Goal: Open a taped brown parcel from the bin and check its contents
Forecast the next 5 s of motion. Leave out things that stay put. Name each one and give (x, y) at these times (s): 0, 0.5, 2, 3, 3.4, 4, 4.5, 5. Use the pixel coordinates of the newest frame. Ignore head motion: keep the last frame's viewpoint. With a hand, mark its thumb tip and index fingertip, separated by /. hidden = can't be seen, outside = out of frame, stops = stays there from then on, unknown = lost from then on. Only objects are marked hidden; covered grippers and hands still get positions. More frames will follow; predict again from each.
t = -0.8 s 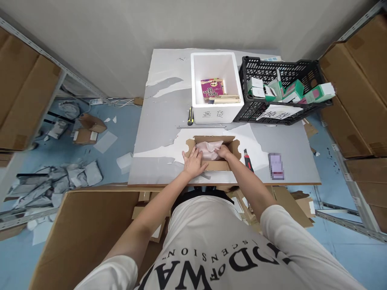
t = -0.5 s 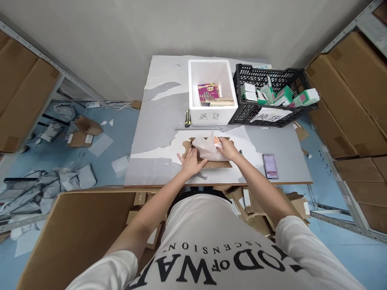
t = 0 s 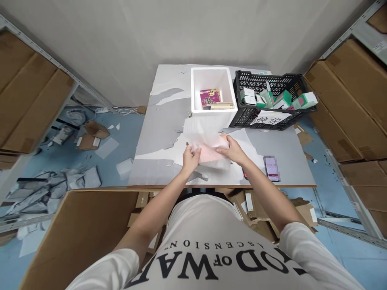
white foam wrapping sheet: (204, 142) (184, 147) (162, 159) stops
left hand: (200, 148)/(198, 147) (176, 150)/(178, 155) (202, 160)/(202, 161) (203, 160)/(201, 163) (202, 161)/(199, 164) (202, 161)/(201, 160) (205, 164)/(202, 162) (205, 162)/(204, 161)
right hand: (217, 149)/(218, 140) (221, 145)/(219, 147) (217, 132)/(215, 135) (219, 133)/(217, 132) (219, 135)/(214, 130) (214, 132)/(212, 134) (214, 134)/(209, 130) (213, 136)/(212, 136)

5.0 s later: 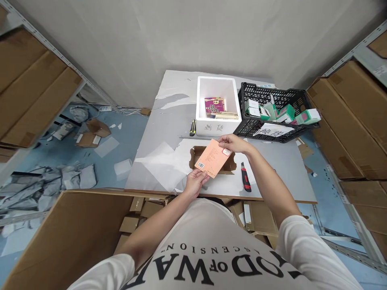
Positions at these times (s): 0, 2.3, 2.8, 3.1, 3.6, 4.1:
brown cardboard parcel box: (213, 160) (212, 158) (213, 169) (213, 165) (211, 162) (211, 162)
small peach-colored book: (213, 159) (220, 103) stops
left hand: (208, 172)/(206, 170) (199, 178)/(193, 163) (197, 168)/(195, 164) (202, 168)/(197, 161) (202, 162)/(194, 156) (201, 161)/(191, 157)

